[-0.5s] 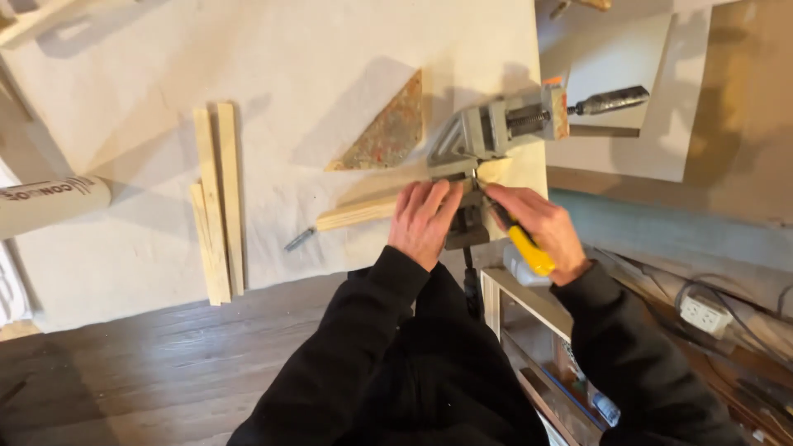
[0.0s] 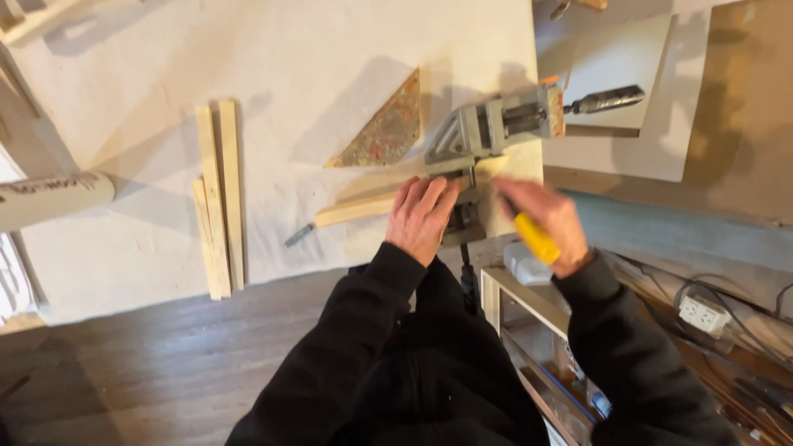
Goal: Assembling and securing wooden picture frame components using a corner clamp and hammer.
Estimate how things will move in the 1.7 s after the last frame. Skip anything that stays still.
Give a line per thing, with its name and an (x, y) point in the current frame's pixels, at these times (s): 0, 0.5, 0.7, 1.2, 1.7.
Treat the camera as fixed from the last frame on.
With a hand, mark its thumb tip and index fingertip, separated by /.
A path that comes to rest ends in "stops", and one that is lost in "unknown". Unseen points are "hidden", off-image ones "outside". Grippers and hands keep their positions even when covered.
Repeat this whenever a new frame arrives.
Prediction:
yellow and black utility knife: (523, 223) (567, 218) (579, 231) (386, 285) (156, 339)
left hand: (443, 204)/(456, 177) (447, 204)/(454, 178) (458, 224)/(454, 185) (319, 343)/(329, 340) (244, 406)/(259, 413)
right hand: (509, 199)/(501, 174) (520, 219)/(516, 194) (541, 230)/(530, 209) (370, 305)/(356, 301) (163, 349)/(148, 346)

